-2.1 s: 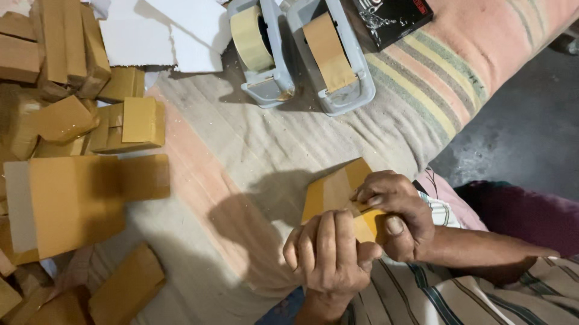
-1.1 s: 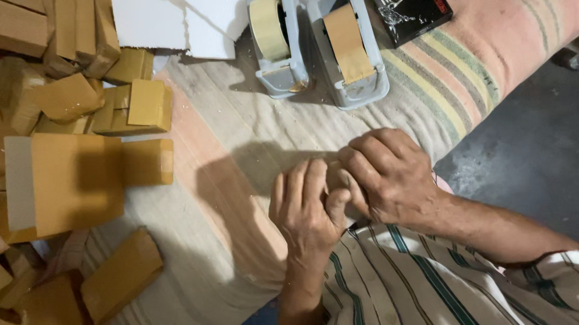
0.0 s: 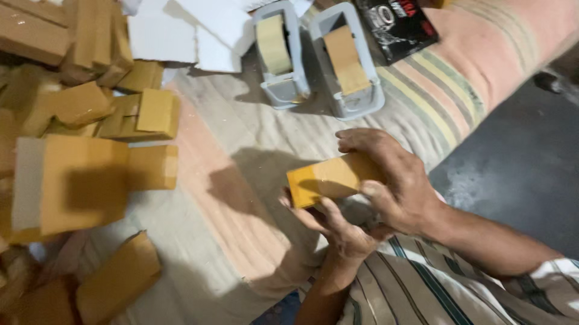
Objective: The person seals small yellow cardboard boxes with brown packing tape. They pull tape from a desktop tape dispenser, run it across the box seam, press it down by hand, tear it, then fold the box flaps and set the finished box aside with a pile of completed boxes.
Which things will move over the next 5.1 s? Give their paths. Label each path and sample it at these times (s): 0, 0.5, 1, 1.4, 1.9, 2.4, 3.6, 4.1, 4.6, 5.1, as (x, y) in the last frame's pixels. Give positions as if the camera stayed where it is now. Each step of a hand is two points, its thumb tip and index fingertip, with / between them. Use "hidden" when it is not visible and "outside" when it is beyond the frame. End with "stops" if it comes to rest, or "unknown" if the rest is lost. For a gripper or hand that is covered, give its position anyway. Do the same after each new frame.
small yellow taped cardboard box: (333, 180) (308, 202) (298, 202) (314, 180) (314, 196) (308, 183) (307, 189) (294, 164) (295, 163) (287, 165)
left hand: (393, 226)/(316, 202) (336, 241)/(281, 196) (259, 231)/(257, 180) (239, 209)/(250, 171) (273, 196)/(260, 180) (274, 197)/(256, 175) (322, 223)/(287, 183) (305, 207)/(269, 171) (302, 205)/(268, 176) (264, 202)/(245, 169)
right hand: (367, 185)/(351, 147) (342, 197)/(298, 148) (305, 179)/(293, 182) (283, 172)/(288, 153) (313, 197)/(308, 156) (315, 170)/(315, 154) (328, 222)/(313, 164) (304, 213)/(268, 157) (302, 192)/(276, 160) (306, 170)/(305, 121)

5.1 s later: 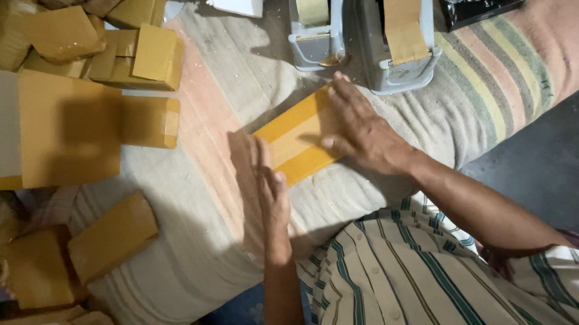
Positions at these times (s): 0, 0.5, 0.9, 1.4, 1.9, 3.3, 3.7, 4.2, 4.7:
small yellow taped cardboard box: (304, 135) (303, 133) (296, 136) (339, 154) (357, 196) (366, 190) (353, 194) (335, 180) (325, 165)
left hand: (275, 176)/(255, 135) (234, 164)/(250, 137) (271, 173)/(241, 154) (337, 193)/(260, 148) (338, 204)/(316, 178) (356, 229)/(311, 164) (351, 209)/(321, 180) (317, 158)/(307, 147) (352, 130)/(361, 119)
right hand: (325, 144)/(331, 86) (344, 123)/(348, 80) (356, 155)/(351, 97) (364, 166)/(357, 104) (369, 194)/(363, 156) (376, 218)/(371, 177) (376, 219)/(368, 167) (358, 184)/(359, 145) (439, 61)/(440, 48)

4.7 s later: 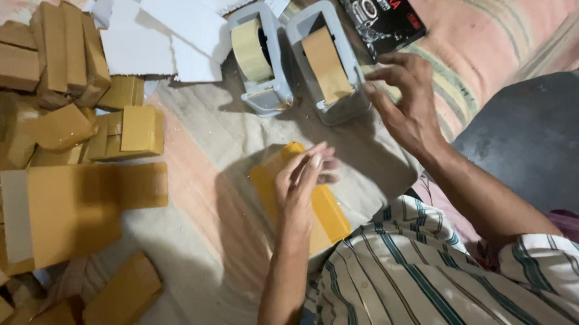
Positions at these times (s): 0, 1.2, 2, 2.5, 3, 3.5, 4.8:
short strip of brown packing tape: hidden (347, 115) (346, 137) (358, 151) (288, 193) (278, 191) (275, 167)
left hand: (313, 163)/(321, 151) (322, 113)/(335, 110) (345, 119)/(343, 123) (353, 152)/(354, 142) (273, 197)/(271, 185) (254, 205)/(248, 185) (260, 184)/(262, 186)
right hand: (372, 93)/(371, 81) (352, 132)/(356, 138) (348, 143)/(353, 133) (359, 163)/(353, 144) (320, 206)/(312, 194) (302, 183)/(301, 180) (296, 161)/(292, 135)

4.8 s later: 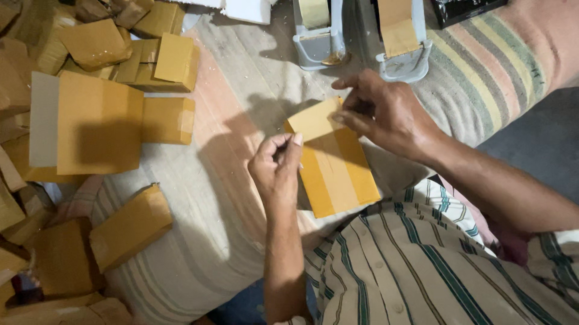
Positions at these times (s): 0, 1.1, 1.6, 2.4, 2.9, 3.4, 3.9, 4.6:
small yellow taped cardboard box: (333, 160) (333, 160) (336, 161) (320, 114) (315, 105) (315, 116) (326, 140) (342, 174)
short strip of brown packing tape: (316, 120) (315, 109) (314, 113) (310, 109) (311, 106) (319, 118) (321, 151) (340, 178)
left hand: (296, 136)/(296, 140) (300, 122)/(295, 126) (311, 130)/(290, 118) (313, 113)/(293, 99) (307, 114)/(292, 104) (308, 125)/(294, 131) (300, 153)/(273, 144) (318, 187)/(307, 164)
right hand: (341, 115)/(343, 87) (329, 106)/(338, 82) (327, 131)/(337, 99) (318, 111)/(326, 84) (309, 118)/(324, 89) (311, 123)/(338, 107) (352, 135)/(367, 118) (377, 164)/(373, 148)

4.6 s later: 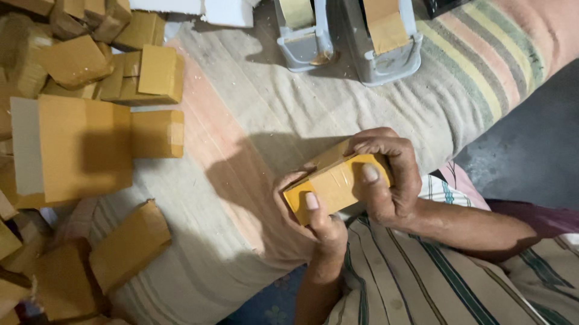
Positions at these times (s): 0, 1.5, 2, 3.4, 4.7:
small yellow taped cardboard box: (337, 181) (339, 174) (329, 170) (310, 152) (318, 143)
short strip of brown packing tape: (335, 184) (342, 172) (332, 169) hidden hidden
left hand: (313, 195)/(300, 170) (311, 205)/(291, 153) (361, 173)/(321, 132) (251, 133)/(262, 132) (274, 128)/(269, 126)
right hand: (373, 167)/(367, 151) (343, 205)/(361, 144) (343, 157)/(342, 133) (309, 147)/(309, 101) (277, 134)/(282, 123)

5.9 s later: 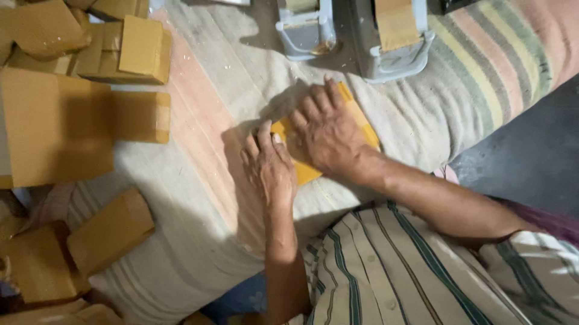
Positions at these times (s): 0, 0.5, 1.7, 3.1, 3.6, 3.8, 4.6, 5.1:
small yellow taped cardboard box: (318, 135) (312, 140) (312, 135) (297, 128) (298, 118) (297, 121) (301, 132) (304, 140)
left hand: (277, 136)/(268, 121) (277, 123)/(266, 125) (278, 120)/(268, 117) (299, 175)/(259, 130) (304, 168)/(276, 127) (306, 169)/(275, 130) (281, 115)/(260, 111) (276, 119)/(270, 122)
right hand: (293, 136)/(294, 102) (299, 111)/(320, 95) (278, 118)/(287, 111) (326, 155)/(307, 93) (300, 172)/(285, 124) (305, 167)/(286, 123) (331, 151)/(331, 107) (304, 119)/(313, 100)

